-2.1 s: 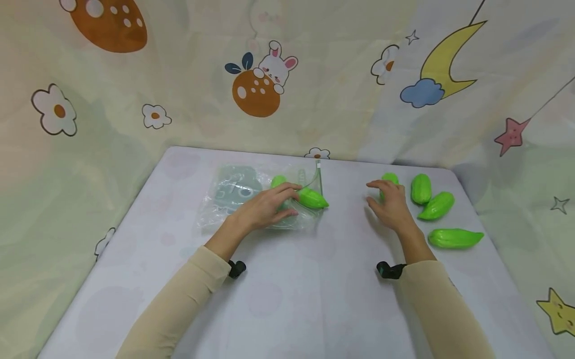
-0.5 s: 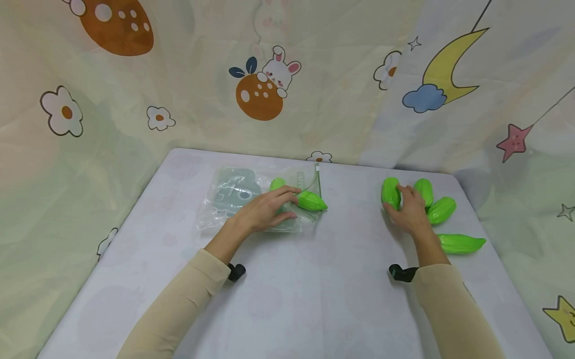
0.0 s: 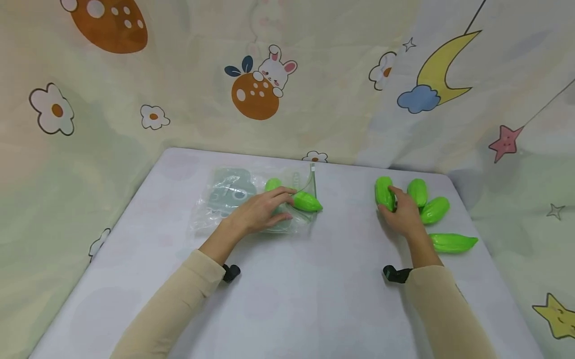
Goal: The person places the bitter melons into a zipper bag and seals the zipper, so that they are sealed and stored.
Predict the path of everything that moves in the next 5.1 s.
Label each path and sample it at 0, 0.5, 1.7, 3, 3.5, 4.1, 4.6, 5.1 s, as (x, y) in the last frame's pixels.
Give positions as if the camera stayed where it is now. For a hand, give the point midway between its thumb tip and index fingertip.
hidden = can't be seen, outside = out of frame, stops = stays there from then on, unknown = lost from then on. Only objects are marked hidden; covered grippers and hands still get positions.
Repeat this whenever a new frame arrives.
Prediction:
green bitter melon: (385, 193) (379, 193) (373, 197) (350, 196) (339, 195) (331, 201) (329, 204) (322, 206)
right hand: (390, 197) (384, 197) (380, 202) (358, 203) (347, 203) (340, 207) (337, 209) (330, 215)

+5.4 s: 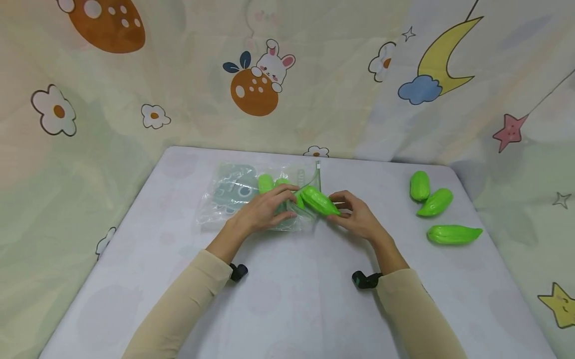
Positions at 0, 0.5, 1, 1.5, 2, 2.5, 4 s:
green bitter melon: (319, 201) (317, 204) (315, 204) (311, 204) (306, 204) stops
right hand: (330, 210) (328, 210) (328, 210) (328, 209) (336, 207) (356, 208) (420, 223)

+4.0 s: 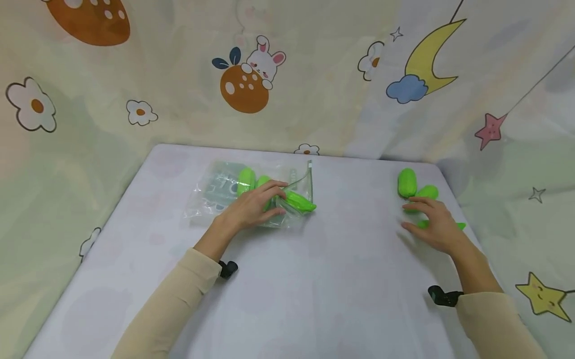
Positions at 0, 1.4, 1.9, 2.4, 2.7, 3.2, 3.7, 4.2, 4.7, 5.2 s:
green bitter melon: (438, 228) (436, 231) (433, 232) (427, 231) (422, 228) (402, 218) (387, 206) (369, 201) (353, 197) (339, 195)
right hand: (407, 219) (429, 232) (432, 231) (424, 234) (421, 232) (402, 222) (386, 212) (368, 205) (352, 202) (338, 199)

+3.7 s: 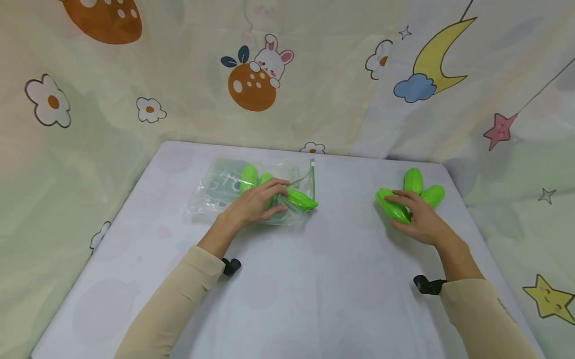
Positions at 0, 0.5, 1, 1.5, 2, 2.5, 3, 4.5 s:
green bitter melon: (394, 205) (375, 200) (359, 196) (345, 194) (332, 196) (325, 200) (317, 200) (305, 200)
right hand: (392, 211) (374, 204) (358, 201) (344, 197) (331, 199) (327, 203) (322, 205) (316, 208)

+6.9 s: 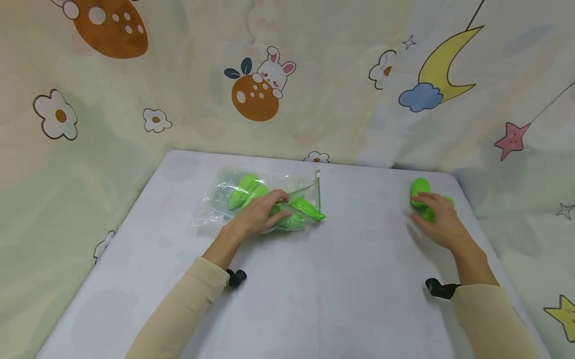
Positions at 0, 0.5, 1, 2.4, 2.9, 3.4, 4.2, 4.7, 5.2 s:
green bitter melon: (437, 209) (433, 213) (433, 213) (435, 213) (432, 202) (405, 197) (373, 199) (355, 200) (339, 199)
right hand: (415, 207) (431, 205) (438, 204) (441, 214) (433, 205) (409, 200) (377, 201) (358, 202) (342, 201)

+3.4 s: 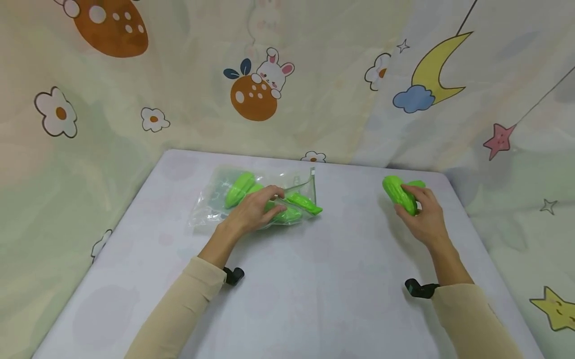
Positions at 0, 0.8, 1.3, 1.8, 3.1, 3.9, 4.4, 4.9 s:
green bitter melon: (400, 194) (369, 197) (352, 198) (337, 197) (319, 201) (309, 204) (306, 203) (302, 204)
right hand: (403, 198) (373, 199) (354, 200) (339, 199) (326, 205) (320, 209) (322, 207) (332, 201)

